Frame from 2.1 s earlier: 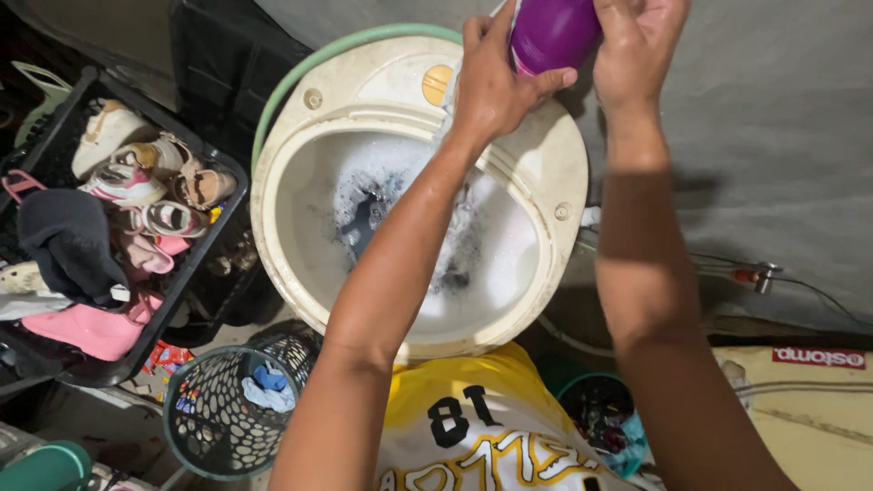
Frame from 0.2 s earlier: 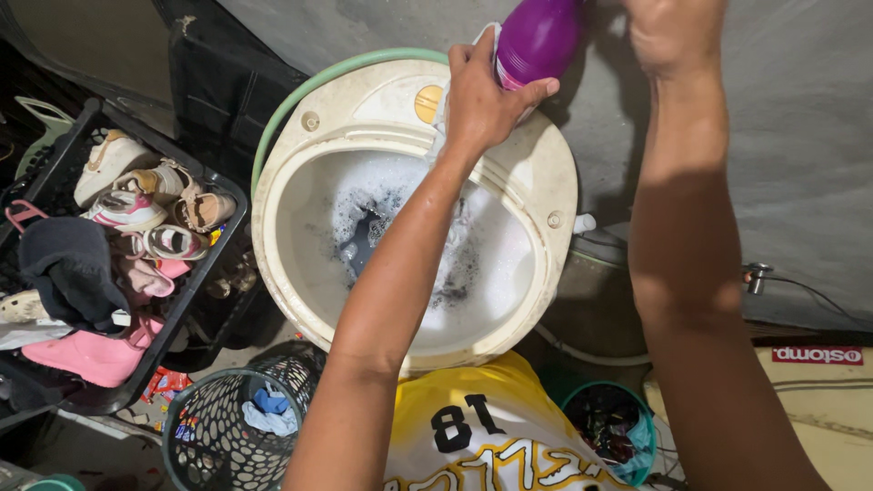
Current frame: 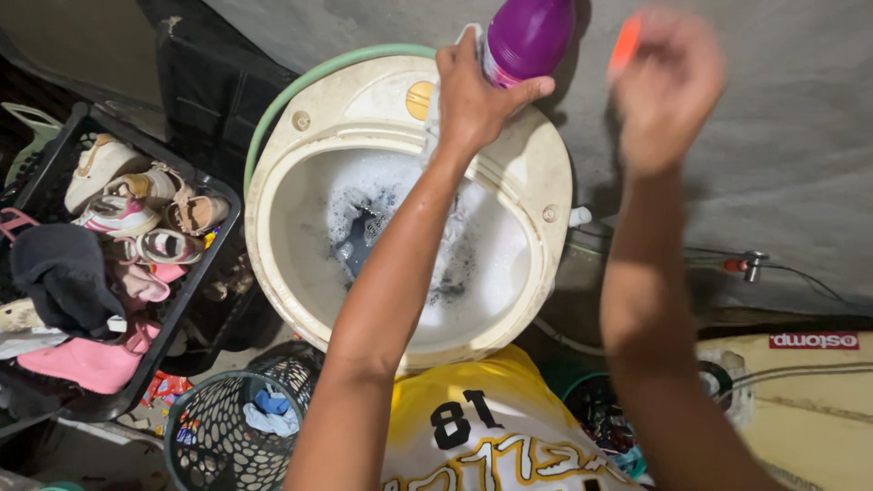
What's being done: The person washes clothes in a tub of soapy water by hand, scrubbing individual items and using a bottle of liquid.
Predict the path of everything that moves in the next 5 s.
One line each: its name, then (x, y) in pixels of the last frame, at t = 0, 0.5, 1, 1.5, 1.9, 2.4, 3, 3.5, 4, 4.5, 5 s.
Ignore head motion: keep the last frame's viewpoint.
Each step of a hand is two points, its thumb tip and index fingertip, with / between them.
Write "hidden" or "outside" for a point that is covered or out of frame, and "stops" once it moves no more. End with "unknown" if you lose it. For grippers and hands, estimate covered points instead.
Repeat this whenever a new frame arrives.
purple detergent bottle: (527, 41) (523, 61) (523, 61) (524, 48) (462, 116) (479, 192) (483, 188) (502, 75) (495, 66) (496, 79) (496, 79)
orange bottle cap: (626, 44) (559, 222) (555, 215) stops
small grey-beige garment: (434, 120) (451, 147) (426, 236) (420, 255) (379, 259) (383, 258) (406, 260) (409, 260) (405, 266) (422, 265) (413, 261)
left hand: (550, 87)/(465, 28) (427, 130)/(433, 100) (428, 252)/(416, 202) (422, 284)/(406, 222) (353, 263)/(375, 240) (362, 257)/(388, 233) (379, 249)/(405, 232) (381, 251)/(403, 234) (358, 254)/(403, 233) (397, 246)/(416, 243) (415, 225)/(429, 228)
right hand: (640, 62)/(646, 49) (552, 221)/(555, 211) (540, 226)/(557, 198) (486, 77)/(577, 15) (457, 167)/(470, 75) (474, 219)/(429, 187) (481, 216)/(436, 175) (475, 100)/(547, 17) (482, 87)/(564, 12) (441, 240)/(420, 237) (399, 250)/(402, 245)

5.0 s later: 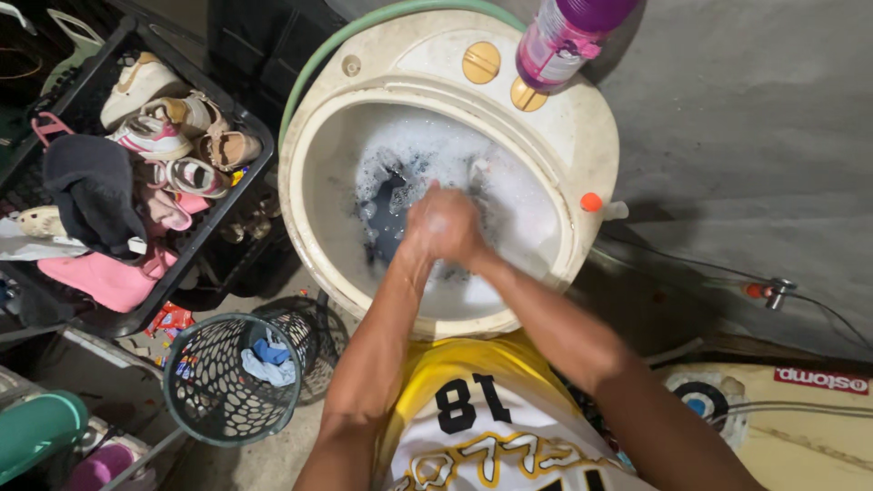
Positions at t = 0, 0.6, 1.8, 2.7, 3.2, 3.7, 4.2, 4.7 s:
small grey-beige garment: (439, 225) hidden (413, 223) (423, 231) (430, 225) (440, 231) (437, 222) (405, 189)
left hand: (445, 191)/(459, 195) (433, 196)/(447, 195) (397, 195)/(410, 201) (425, 200)/(442, 196) (431, 209)/(444, 200) (432, 202)/(444, 191) (437, 187)/(441, 205) (337, 162)/(369, 159)
right hand: (430, 210)/(434, 205) (433, 181)/(434, 176) (427, 197)/(424, 199) (419, 205)/(424, 196) (425, 200)/(431, 191) (427, 199)/(436, 192) (442, 191)/(446, 199) (463, 202)/(455, 185)

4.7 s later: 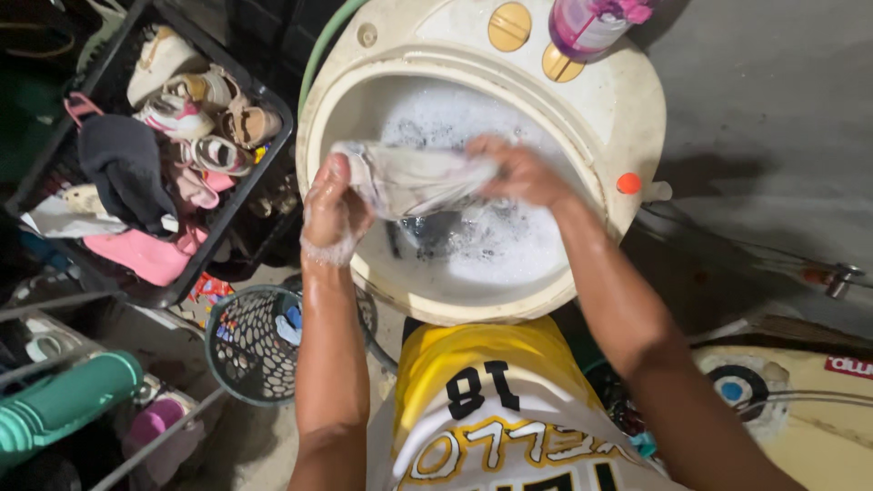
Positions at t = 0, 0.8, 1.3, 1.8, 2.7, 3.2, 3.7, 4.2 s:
small grey-beige garment: (412, 179) (438, 196) (406, 176) (423, 211) (443, 185) (455, 173) (439, 213) (455, 177)
left hand: (337, 154)/(372, 148) (412, 166)/(439, 165) (386, 171)/(384, 170) (433, 174)/(451, 171) (422, 171)/(433, 158) (423, 207)/(419, 195) (428, 157)/(463, 158) (474, 188)/(457, 172)
right hand: (475, 192)/(467, 171) (444, 133)/(454, 143) (436, 205)/(424, 166) (417, 191)/(427, 174) (446, 134)/(456, 129) (490, 171)/(494, 155) (448, 152)/(453, 141) (468, 192)/(466, 165)

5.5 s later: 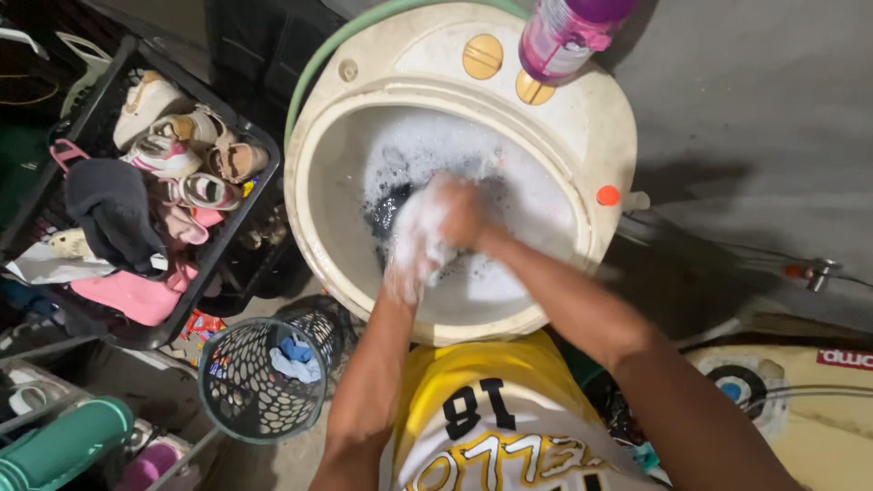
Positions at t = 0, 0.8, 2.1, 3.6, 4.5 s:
small grey-beige garment: (426, 225) (438, 216) (427, 201) (433, 204) (458, 200)
left hand: (418, 189)/(442, 190) (419, 199)/(434, 212) (405, 217)/(412, 173) (430, 204)/(422, 184) (413, 252)/(415, 225)
right hand: (423, 196)/(428, 171) (406, 201)/(409, 178) (444, 224)/(446, 192) (443, 148)/(457, 150) (498, 121)/(496, 119)

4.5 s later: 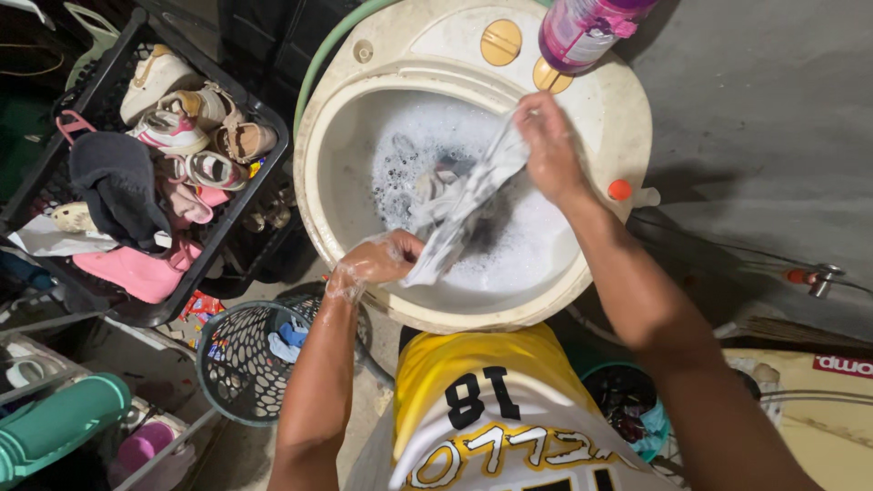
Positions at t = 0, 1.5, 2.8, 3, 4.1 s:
small grey-beige garment: (471, 195) (456, 224) (440, 214) (439, 207) (446, 223)
left hand: (423, 244)/(425, 218) (438, 227)/(443, 223) (438, 221)/(443, 223) (419, 220)/(425, 221) (440, 195)/(457, 195)
right hand: (518, 118)/(515, 115) (465, 196)/(471, 168) (457, 180)/(442, 177) (461, 166)/(453, 160) (430, 180)/(443, 174)

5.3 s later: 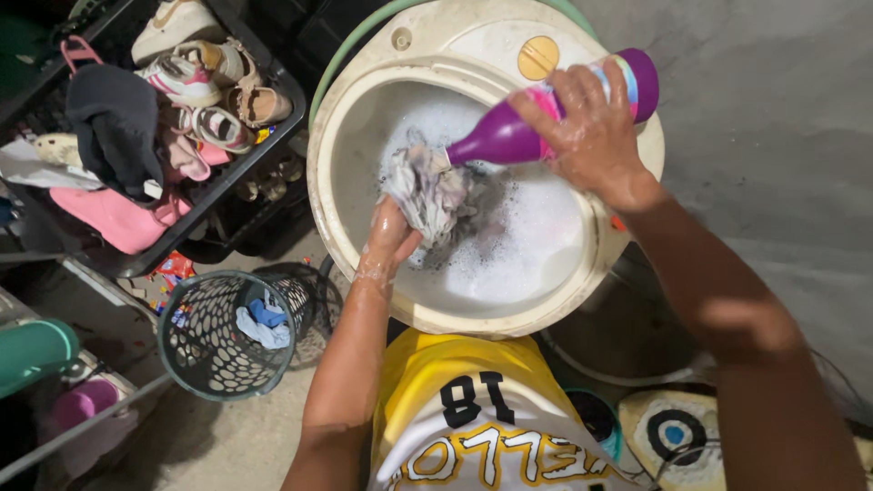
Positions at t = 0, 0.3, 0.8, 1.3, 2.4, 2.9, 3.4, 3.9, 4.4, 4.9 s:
purple detergent bottle: (559, 116) (558, 126) (668, 48) stops
small grey-beige garment: (427, 194) (438, 193) (451, 193) (430, 201) (448, 227) (458, 220) (431, 212) (456, 236) (461, 207) (427, 240)
left hand: (405, 169)/(430, 153) (420, 166)/(445, 152) (454, 182)/(462, 166) (414, 179)/(432, 175) (451, 186)/(470, 186) (446, 207)/(458, 213) (424, 204)/(424, 212) (420, 218)/(438, 227) (411, 206)/(448, 197) (449, 186)/(466, 189)
right hand: (537, 145)/(512, 99) (550, 154)/(514, 114) (617, 69)/(746, 0) (507, 198)/(495, 198) (438, 207)/(439, 207) (472, 165)/(470, 172) (439, 181)/(435, 185) (460, 187)/(455, 179) (479, 176)/(475, 151) (417, 203)/(430, 187)

